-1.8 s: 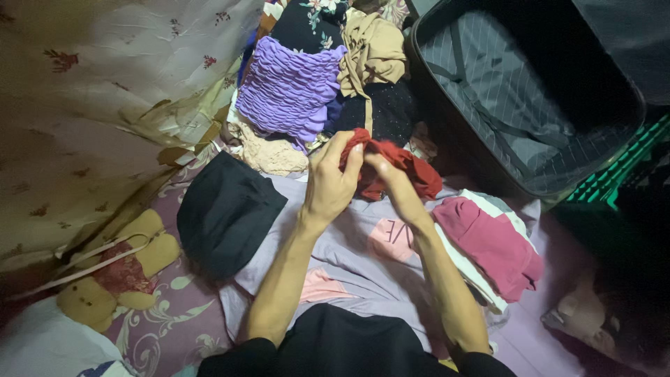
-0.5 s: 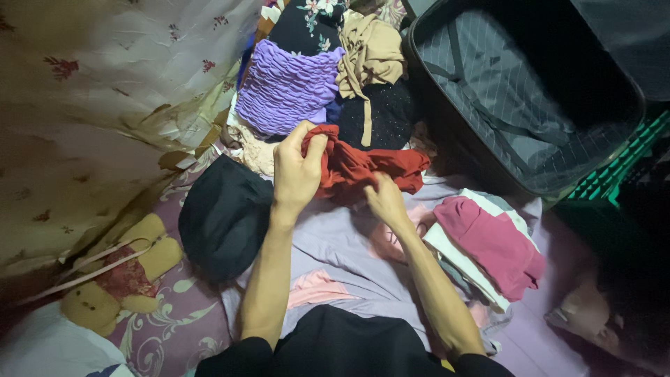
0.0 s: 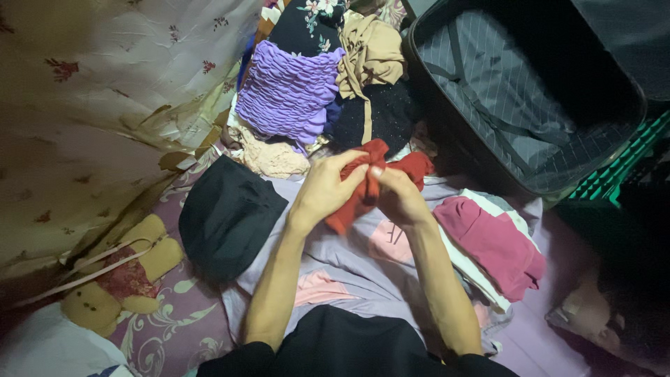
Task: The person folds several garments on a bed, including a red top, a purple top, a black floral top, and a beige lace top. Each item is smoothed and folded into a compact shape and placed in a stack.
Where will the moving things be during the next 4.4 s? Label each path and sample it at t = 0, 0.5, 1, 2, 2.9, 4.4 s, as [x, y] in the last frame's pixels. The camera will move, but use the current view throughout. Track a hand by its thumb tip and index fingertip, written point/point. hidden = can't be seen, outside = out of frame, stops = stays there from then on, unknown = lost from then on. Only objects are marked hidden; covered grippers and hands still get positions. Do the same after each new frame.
red top: [372, 178] [386, 168] [382, 169] [364, 172] [374, 169] [359, 168]
left hand: [367, 164]/[368, 152] [366, 167]/[367, 152] [374, 192]/[377, 176] [328, 148]/[331, 146] [365, 186]/[369, 171] [321, 136]/[332, 133]
right hand: [379, 169]/[373, 185] [349, 189]/[350, 180] [348, 198]/[345, 193] [357, 212]/[378, 184] [368, 190]/[359, 177] [346, 210]/[377, 170]

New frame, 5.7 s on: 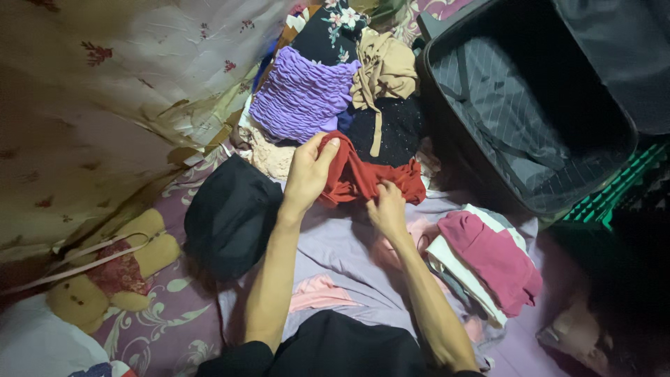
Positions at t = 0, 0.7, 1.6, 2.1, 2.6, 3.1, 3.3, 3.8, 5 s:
red top: [366, 176] [384, 175] [389, 175] [366, 185] [376, 187] [362, 179] [363, 174] [379, 173] [358, 175]
left hand: [337, 141]/[345, 144] [372, 166]/[372, 157] [356, 172]/[358, 160] [336, 159]/[332, 149] [358, 179]/[359, 167] [319, 144]/[324, 144] [305, 133]/[307, 137] [282, 123]/[293, 121] [340, 144]/[350, 145]
right hand: [369, 199]/[378, 185] [376, 191]/[368, 176] [351, 192]/[351, 189] [367, 209]/[369, 196] [361, 200]/[359, 204] [420, 180]/[417, 183] [452, 177]/[434, 175] [499, 179]/[480, 188] [358, 186]/[359, 172]

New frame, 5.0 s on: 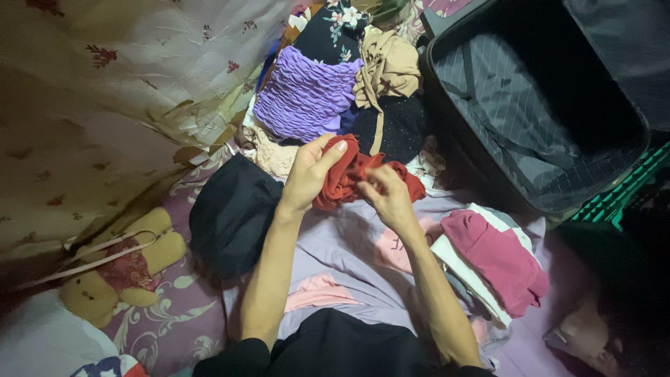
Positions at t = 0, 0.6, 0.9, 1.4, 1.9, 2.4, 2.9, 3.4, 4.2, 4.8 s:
red top: [361, 176] [376, 167] [386, 167] [359, 160] [344, 170] [382, 187] [376, 177] [363, 175] [358, 179] [362, 192]
left hand: [342, 146]/[352, 146] [310, 133]/[320, 131] [310, 131]/[318, 129] [337, 140]/[346, 126] [303, 132]/[309, 124] [373, 198]/[371, 151] [365, 146]/[368, 146] [352, 151]/[366, 154] [328, 157]/[340, 156] [331, 179]/[343, 171]
right hand: [361, 187]/[362, 174] [475, 170]/[471, 168] [494, 168]/[489, 167] [380, 187]/[384, 183] [389, 174]/[383, 183] [404, 161]/[395, 170] [405, 148]/[401, 150] [352, 194]/[349, 194] [366, 184]/[362, 173] [361, 180]/[355, 176]

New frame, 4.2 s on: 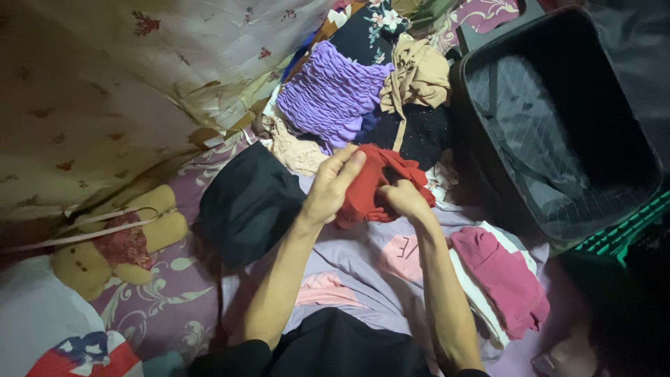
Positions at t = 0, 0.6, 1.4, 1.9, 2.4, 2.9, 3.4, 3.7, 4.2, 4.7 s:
red top: [379, 182] [380, 196] [288, 189] [282, 194] [306, 163] [372, 142] [357, 120] [369, 125] [317, 155] [316, 174]
left hand: [360, 156]/[371, 157] [359, 178]/[369, 171] [241, 176]/[237, 162] [260, 176]/[267, 169] [245, 177]/[223, 138] [271, 184]/[251, 147] [235, 126]/[246, 135] [267, 157]/[243, 127] [229, 158]/[232, 124] [260, 157]/[248, 137]
right hand: [383, 188]/[379, 177] [376, 184]/[370, 179] [310, 160]/[301, 145] [298, 190]/[285, 167] [358, 132]/[352, 129] [460, 75]/[452, 63] [488, 85]/[477, 78] [485, 78]/[476, 78] [421, 127]/[407, 128] [364, 157]/[358, 155]

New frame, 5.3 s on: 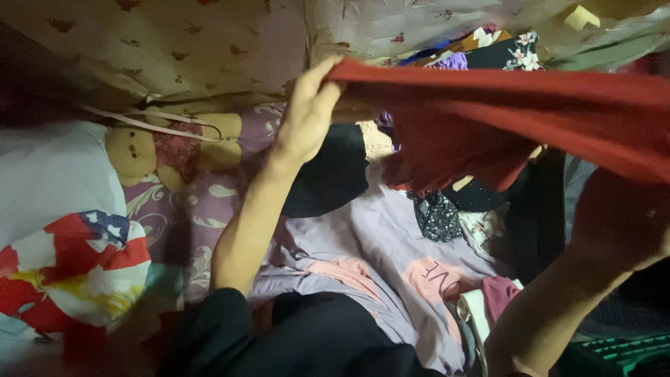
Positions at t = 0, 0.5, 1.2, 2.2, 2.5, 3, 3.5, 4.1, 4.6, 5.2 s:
red top: [492, 117] [471, 119] [388, 132] [338, 151] [361, 134] [366, 148] [364, 144] [383, 120] [369, 136] [389, 143]
left hand: [340, 79]/[349, 47] [302, 36]/[323, 28] [247, 82]/[254, 60] [312, 148]/[301, 123] [295, 132]/[279, 101] [298, 148]/[296, 111] [275, 140]/[271, 129] [352, 118]/[360, 104] [362, 119]/[368, 97] [359, 110]/[357, 82]
right hand: [664, 199]/[640, 155] outside/[637, 151] [529, 123]/[538, 110] [380, 152]/[378, 152] [445, 103]/[444, 104] [440, 105]/[442, 83] [441, 126]/[440, 121] [432, 100]/[413, 106] [404, 121]/[423, 82] [416, 132]/[414, 102]

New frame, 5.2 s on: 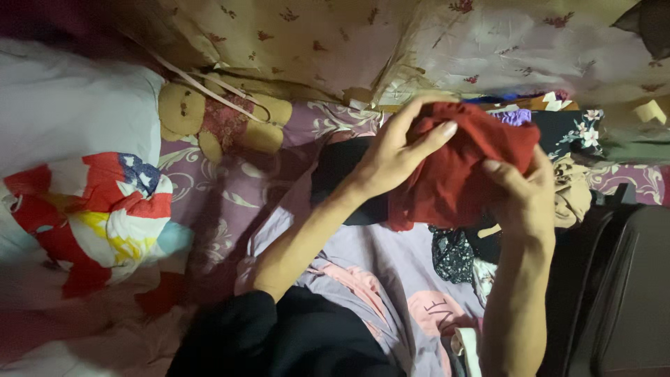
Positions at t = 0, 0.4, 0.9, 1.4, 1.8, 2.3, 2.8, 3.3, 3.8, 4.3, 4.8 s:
red top: [463, 168] [511, 147] [488, 175] [467, 168] [492, 167] [562, 185] [570, 270] [518, 308] [498, 347] outside outside
left hand: [449, 130]/[452, 102] [463, 155]/[442, 126] [501, 153]/[498, 149] [491, 136]/[480, 107] [485, 182]/[470, 176] [599, 200]/[603, 182] [628, 287]/[626, 275] [548, 310]/[546, 297] [520, 310]/[522, 309] outside/[523, 367] [532, 368]/[529, 361]
right hand: [492, 165]/[495, 134] [554, 160]/[556, 125] [539, 161]/[531, 140] [485, 175]/[483, 153] [516, 172]/[522, 145] [557, 241]/[540, 220] [518, 285]/[513, 272] [500, 335]/[493, 328] outside/[497, 359] outside outside

